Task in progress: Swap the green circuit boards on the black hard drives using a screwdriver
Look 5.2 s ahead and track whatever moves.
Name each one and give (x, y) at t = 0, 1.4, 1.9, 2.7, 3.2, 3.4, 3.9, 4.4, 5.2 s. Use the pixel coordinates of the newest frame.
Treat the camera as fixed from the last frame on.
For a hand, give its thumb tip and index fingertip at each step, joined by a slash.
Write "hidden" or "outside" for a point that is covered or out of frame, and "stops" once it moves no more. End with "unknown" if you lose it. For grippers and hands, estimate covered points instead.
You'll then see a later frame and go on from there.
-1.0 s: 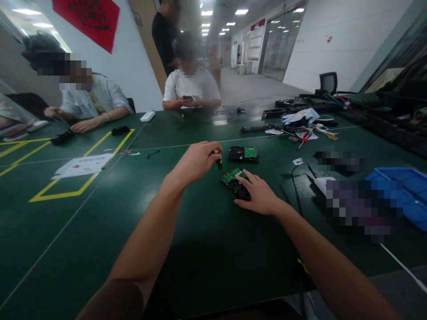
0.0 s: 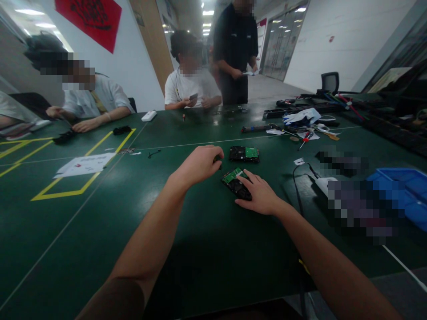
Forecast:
left hand: (219, 162)/(223, 161) (220, 156)/(229, 146) (225, 154)/(230, 149) (222, 152)/(226, 152) (224, 154)/(227, 151) (224, 157)/(225, 152) (227, 158)/(227, 153) (224, 156)/(232, 150) (230, 158)/(230, 151)

